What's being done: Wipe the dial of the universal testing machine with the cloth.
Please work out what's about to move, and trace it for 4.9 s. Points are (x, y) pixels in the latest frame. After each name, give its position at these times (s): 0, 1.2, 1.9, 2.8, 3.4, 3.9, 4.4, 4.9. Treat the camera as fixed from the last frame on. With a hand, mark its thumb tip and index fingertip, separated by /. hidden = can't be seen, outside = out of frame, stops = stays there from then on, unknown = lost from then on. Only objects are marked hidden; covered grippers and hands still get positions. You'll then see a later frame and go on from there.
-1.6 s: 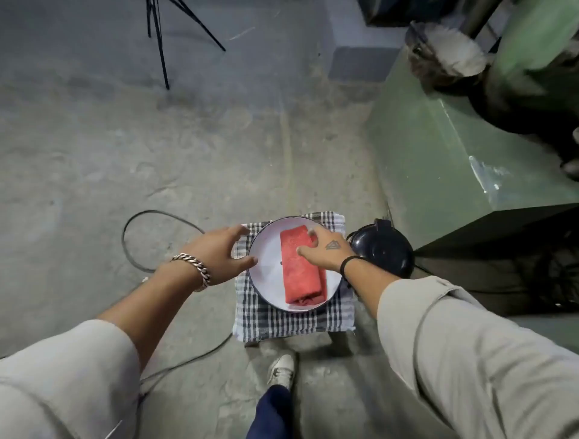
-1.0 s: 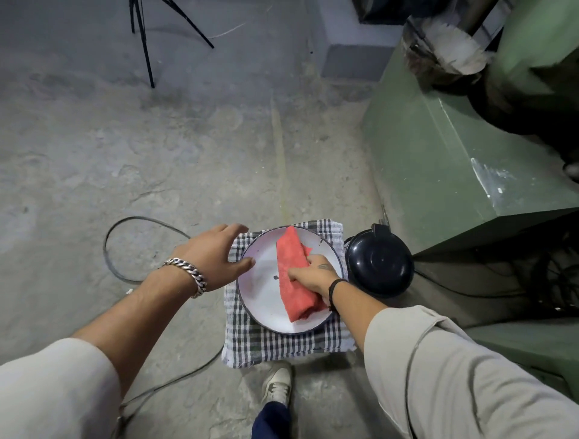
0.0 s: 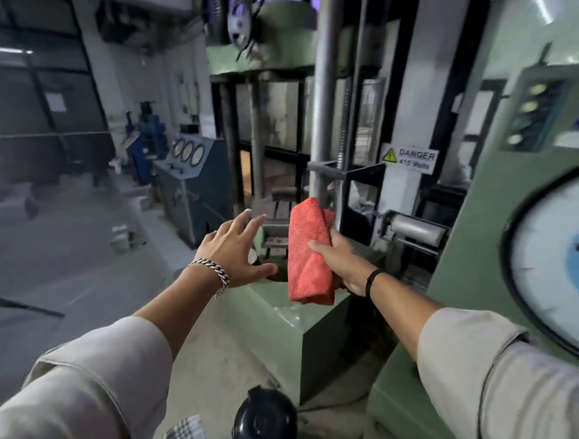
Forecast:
red cloth: (310, 252) outside outside outside outside outside outside outside
left hand: (282, 267)/(268, 210) outside outside outside outside outside outside outside
right hand: (308, 241)/(311, 228) outside outside outside outside outside outside outside

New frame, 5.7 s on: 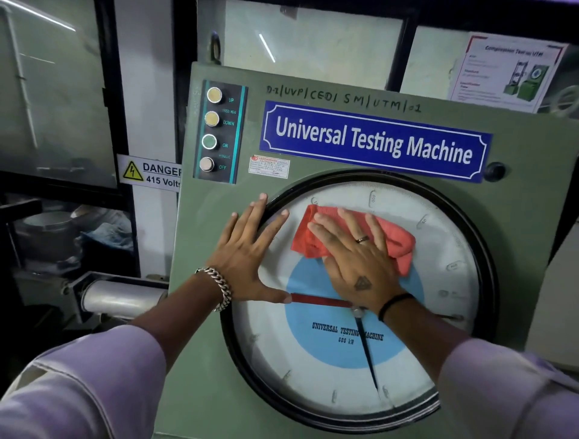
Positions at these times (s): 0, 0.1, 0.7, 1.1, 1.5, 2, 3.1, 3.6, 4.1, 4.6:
red cloth: (355, 238) (354, 258) (395, 239) (435, 283) (433, 314) (446, 304) (481, 231) (441, 198) (343, 182) (345, 182)
left hand: (293, 299)/(283, 208) (292, 300)/(283, 209) (313, 279)/(312, 190) (337, 259)/(352, 174) (360, 256)/(398, 180) (377, 262)/(424, 194) (343, 260)/(354, 179) (326, 270)/(325, 184) (309, 292)/(281, 206) (302, 296)/(272, 210)
right hand: (331, 259)/(317, 224) (328, 275)/(315, 239) (365, 252)/(358, 215) (400, 292)/(400, 254) (393, 319)/(404, 282) (408, 305)/(419, 266) (455, 207)/(456, 204) (398, 196)/(409, 172) (314, 207)/(297, 176) (309, 206)/(293, 183)

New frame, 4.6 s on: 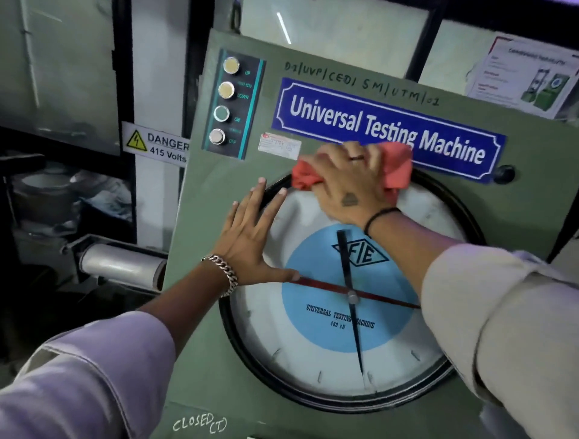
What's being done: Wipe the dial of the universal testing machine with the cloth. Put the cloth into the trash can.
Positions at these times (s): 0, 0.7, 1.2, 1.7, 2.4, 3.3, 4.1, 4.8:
red cloth: (355, 169) (312, 223) (340, 255) (389, 218) (429, 250) (231, 326) hidden hidden
left hand: (301, 276)/(279, 190) (294, 292)/(260, 208) (299, 299)/(273, 205) (321, 284)/(309, 186) (314, 284)/(317, 185) (134, 429)/(118, 221) unknown
right hand: (316, 189)/(303, 165) (289, 256)/(262, 225) (324, 268)/(302, 231) (360, 238)/(343, 200) (394, 262)/(393, 213) (244, 302)/(178, 257) unknown

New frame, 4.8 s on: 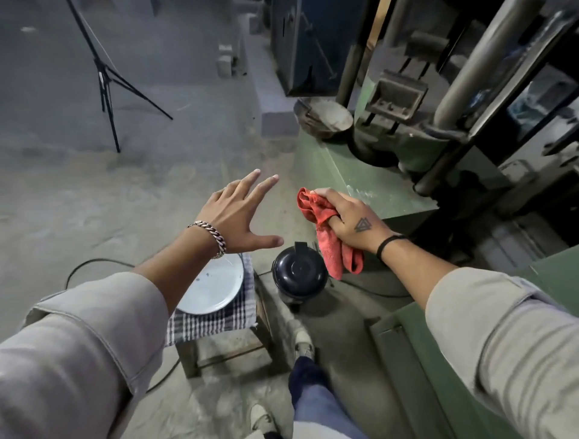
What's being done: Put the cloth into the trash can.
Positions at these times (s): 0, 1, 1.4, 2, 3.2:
red cloth: (329, 234) (326, 283) (326, 307) (320, 315) (298, 273)
left hand: (286, 241)/(276, 173) (302, 269)/(297, 233) (300, 279)/(295, 243) (295, 279)/(289, 241) (290, 286)/(287, 251)
right hand: (326, 217)/(309, 196) (325, 275)/(312, 264) (324, 297)/(311, 291) (317, 306)/(303, 298) (299, 281)/(293, 269)

